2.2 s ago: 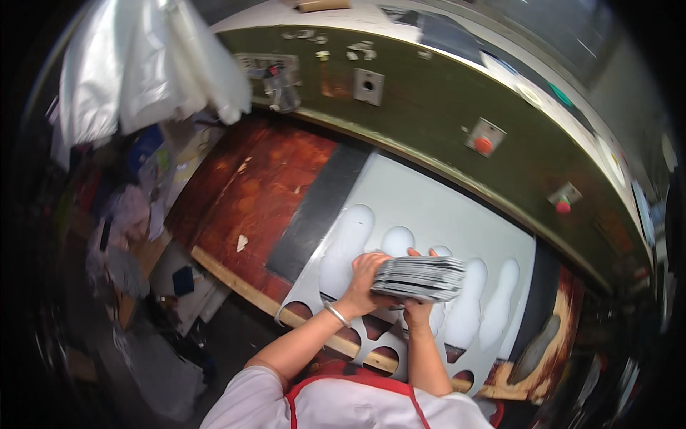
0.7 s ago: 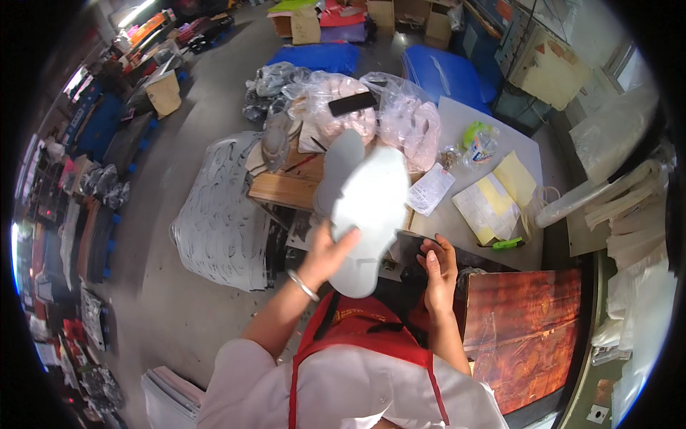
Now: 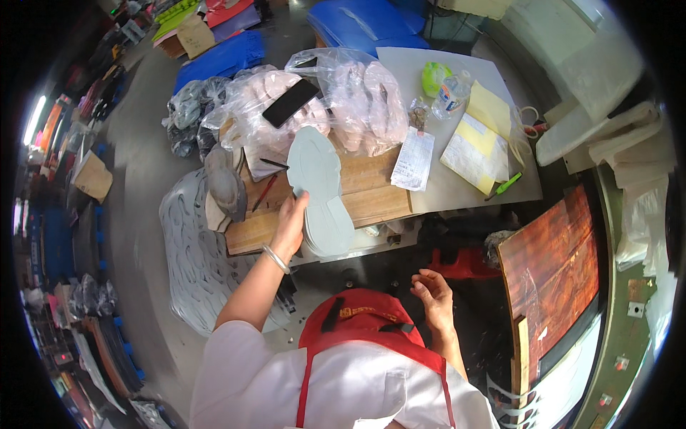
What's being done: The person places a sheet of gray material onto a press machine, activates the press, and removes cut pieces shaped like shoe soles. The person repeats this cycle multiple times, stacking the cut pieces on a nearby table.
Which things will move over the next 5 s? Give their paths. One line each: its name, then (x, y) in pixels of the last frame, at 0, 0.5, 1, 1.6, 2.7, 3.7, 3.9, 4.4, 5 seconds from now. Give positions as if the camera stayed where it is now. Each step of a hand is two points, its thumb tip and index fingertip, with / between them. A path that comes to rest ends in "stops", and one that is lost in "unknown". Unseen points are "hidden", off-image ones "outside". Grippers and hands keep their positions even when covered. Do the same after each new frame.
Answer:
green-handled tool: (506, 184) (506, 184) (506, 184) (538, 188) (555, 357) (534, 322) (552, 292) (529, 253) hidden
coiled beige strip: (525, 127) hidden hidden hidden (582, 269) (560, 248) (566, 216) (544, 207) (446, 144)
left hand: (302, 191)/(306, 189) (305, 192)/(289, 169) (469, 208)/(471, 194) (536, 205)/(534, 201) (554, 359)/(553, 350) (567, 289)/(569, 283) (546, 295)/(546, 290) (531, 248)/(539, 245) (425, 124)/(423, 120)
right hand: (416, 284)/(421, 271) (429, 310)/(435, 301) (464, 374)/(469, 367) (521, 312)/(527, 305) (516, 409)/(517, 405) (532, 405)/(534, 401) (536, 394)/(536, 390) (533, 384)/(536, 384) (525, 386)/(525, 386)

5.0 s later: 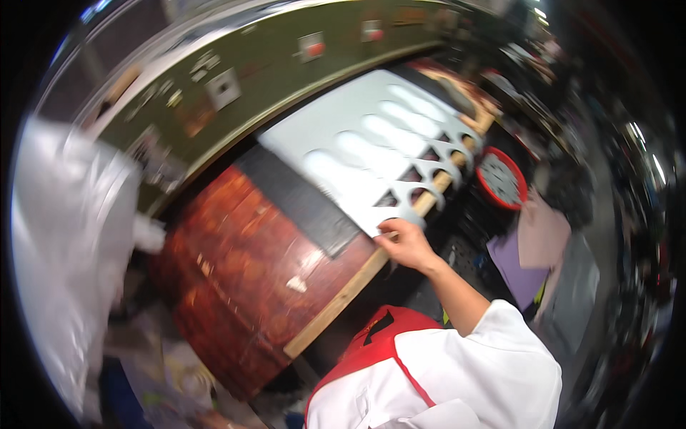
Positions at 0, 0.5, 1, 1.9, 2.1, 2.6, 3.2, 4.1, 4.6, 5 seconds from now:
gray sheet with sole-shaped holes: (370, 150) (390, 145) (390, 131) (371, 151) (376, 146) (377, 136) (365, 124) (329, 131) (363, 132) (359, 125)
sole-shaped cutting die: (458, 97) (458, 97) (458, 97) (459, 93) (458, 88) (346, 112) (317, 100) (317, 100) (317, 100) (323, 103)
red-brown sliding press table: (241, 273) (241, 273) (241, 273) (241, 273) (241, 273) (241, 273) (241, 273) (223, 238) (229, 273) (219, 257)
left hand: (190, 411)/(187, 409) (332, 264)/(323, 247) (317, 223)/(307, 233) (316, 214)/(303, 218) (330, 215)/(319, 220) (335, 191)/(322, 189) (315, 180)/(307, 182) (309, 159)/(312, 170) (350, 195)/(341, 206) (358, 213)/(354, 220)
right hand: (379, 238)/(381, 228) (431, 195)/(433, 188) (452, 135)/(452, 134) (464, 123)/(464, 103) (464, 113)/(466, 98) (375, 159)/(362, 133) (377, 74)/(386, 63) (379, 104)/(379, 103) (358, 140)/(348, 119) (357, 146)/(336, 118)

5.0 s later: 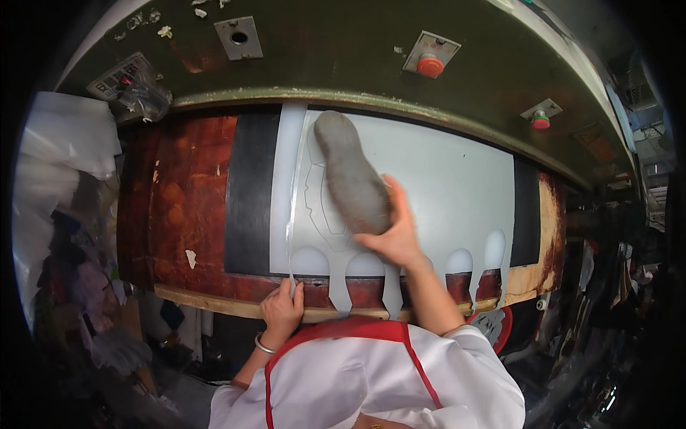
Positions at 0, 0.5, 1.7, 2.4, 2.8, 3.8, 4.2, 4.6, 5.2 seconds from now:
gray sheet with sole-shaped holes: (407, 209) (407, 204) (408, 162) (399, 237) (395, 223) (413, 159) (400, 212) (399, 229) (400, 202)
sole-shaped cutting die: (352, 175) (389, 166) (385, 141) (433, 194) (430, 182) (420, 147) (424, 173) (466, 212) (479, 172)
red-brown sliding press table: (177, 198) (177, 198) (183, 166) (173, 198) (173, 198) (202, 153) (178, 195) (180, 201) (184, 179)
left hand: (300, 289)/(293, 289) (300, 268)/(293, 269) (281, 200)/(283, 210) (287, 301)/(285, 308) (285, 283)/(284, 292) (276, 185)/(277, 200) (273, 252)/(276, 266) (275, 302)/(278, 311) (273, 237)/(276, 247)
right hand: (359, 246)/(382, 183) (381, 223)/(408, 175) (460, 200)/(459, 204) (431, 253)/(461, 203) (426, 228)/(463, 188) (478, 194)/(475, 206) (426, 219)/(463, 179) (475, 254)/(486, 218) (510, 156)/(539, 162)

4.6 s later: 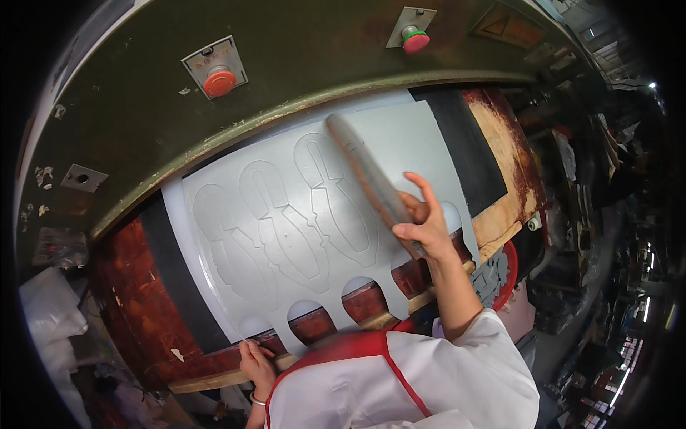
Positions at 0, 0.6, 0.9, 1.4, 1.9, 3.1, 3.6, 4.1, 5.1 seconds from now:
gray sheet with sole-shaped holes: (327, 220) (315, 194) (291, 166) (295, 153) (306, 217) (366, 254) (386, 252) (377, 268) (377, 272)
sole-shaped cutting die: (373, 184) (372, 131) (378, 136) (387, 144) (395, 151) (503, 205) stops
small bunch of gray sole cutouts: hidden hidden hidden hidden hidden (404, 225) (404, 228) (378, 205) (263, 184)
red-brown sliding press table: (134, 306) (127, 289) (121, 263) (136, 259) (135, 290) (131, 317) stops
left hand: (249, 343)/(258, 347) (215, 293)/(225, 297) (186, 233)/(195, 238) (211, 206)/(212, 211) (235, 267)/(225, 265) (342, 291)/(343, 272) (401, 281)/(432, 258) (398, 207)/(412, 188) (239, 222)/(253, 204)
right hand: (396, 232)/(401, 177) (400, 96)/(443, 84) (389, 52)/(441, 47) (402, 125)/(409, 133) (420, 172)/(443, 149) (431, 280)/(439, 275) (458, 276)/(446, 279) (451, 270)/(445, 263) (410, 289)/(415, 280)

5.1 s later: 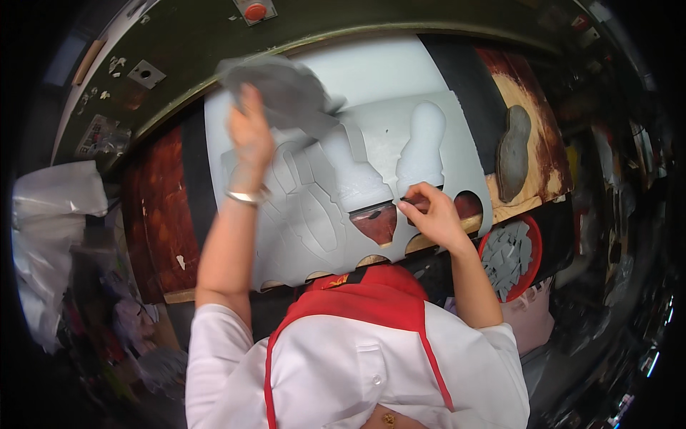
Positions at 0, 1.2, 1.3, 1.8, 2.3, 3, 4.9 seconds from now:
gray sheet with sole-shaped holes: (370, 182) (358, 190) (362, 188) (371, 191) (363, 194) (354, 194) (255, 408)
small bunch of gray sole cutouts: (281, 93) (153, 118) (233, 189) (246, 204) (84, 240) (180, 248) hidden
left hand: (249, 88)/(266, 92) (145, 155)/(142, 136) (229, 213)/(242, 201) (234, 219)/(233, 209) (78, 245)/(73, 242) (221, 273)/(209, 251) outside
right hand: (401, 205)/(409, 201) (331, 258)/(333, 257) (313, 268)/(317, 267) (317, 254)/(320, 256) (476, 205)/(485, 191) (484, 184)/(488, 194) (262, 400)/(258, 397)

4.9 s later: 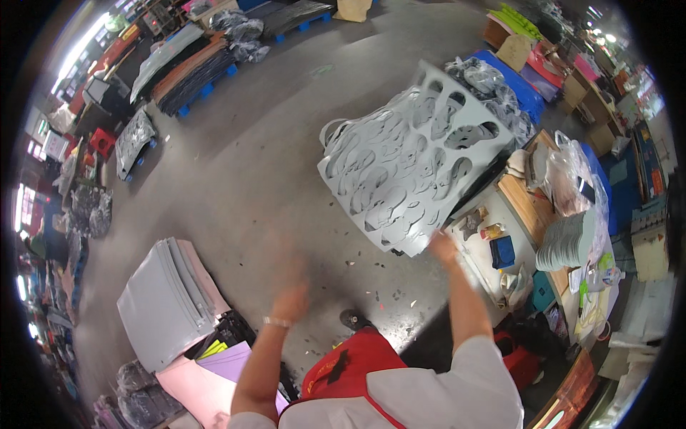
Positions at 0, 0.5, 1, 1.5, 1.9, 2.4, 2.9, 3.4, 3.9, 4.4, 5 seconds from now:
uncut gray sheet: (161, 306) (161, 306) (164, 317) (159, 311) (136, 315) (126, 348) outside outside outside hidden outside
left hand: (302, 297)/(302, 285) (281, 385)/(288, 387) (210, 325)/(210, 323) (199, 321)/(205, 321) (162, 320)/(167, 322) (177, 387)/(184, 387) outside outside unknown
right hand: (437, 239)/(442, 240) (361, 296)/(364, 296) (317, 346)/(320, 339) (303, 353)/(308, 346) (304, 338)/(310, 331) (254, 291)/(257, 284) (175, 370)/(169, 369) outside outside outside outside

